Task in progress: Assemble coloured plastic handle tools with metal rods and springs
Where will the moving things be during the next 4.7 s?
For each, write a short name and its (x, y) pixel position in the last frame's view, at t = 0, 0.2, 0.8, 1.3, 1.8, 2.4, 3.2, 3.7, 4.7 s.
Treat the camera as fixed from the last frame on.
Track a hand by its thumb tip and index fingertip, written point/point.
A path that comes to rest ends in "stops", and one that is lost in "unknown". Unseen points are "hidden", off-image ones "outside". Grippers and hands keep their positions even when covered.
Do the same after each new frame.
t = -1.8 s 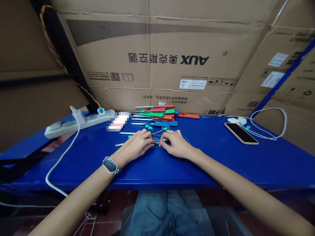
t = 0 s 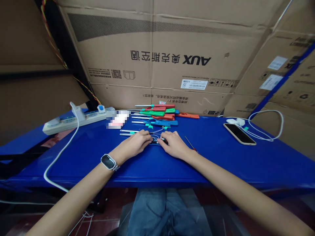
left hand: (151, 141)/(152, 143) (151, 141)/(152, 143) (154, 142)/(155, 147) (156, 143)/(156, 148) (156, 148)/(158, 146) (163, 137)/(160, 140) (162, 149)/(162, 143) stops
right hand: (157, 139)/(161, 143) (157, 140)/(161, 143) (159, 139)/(161, 142) (165, 141)/(160, 138) (164, 139)/(161, 137) (166, 138)/(161, 134) (166, 145)/(162, 141) (169, 144)/(165, 143) (168, 144)/(164, 143)

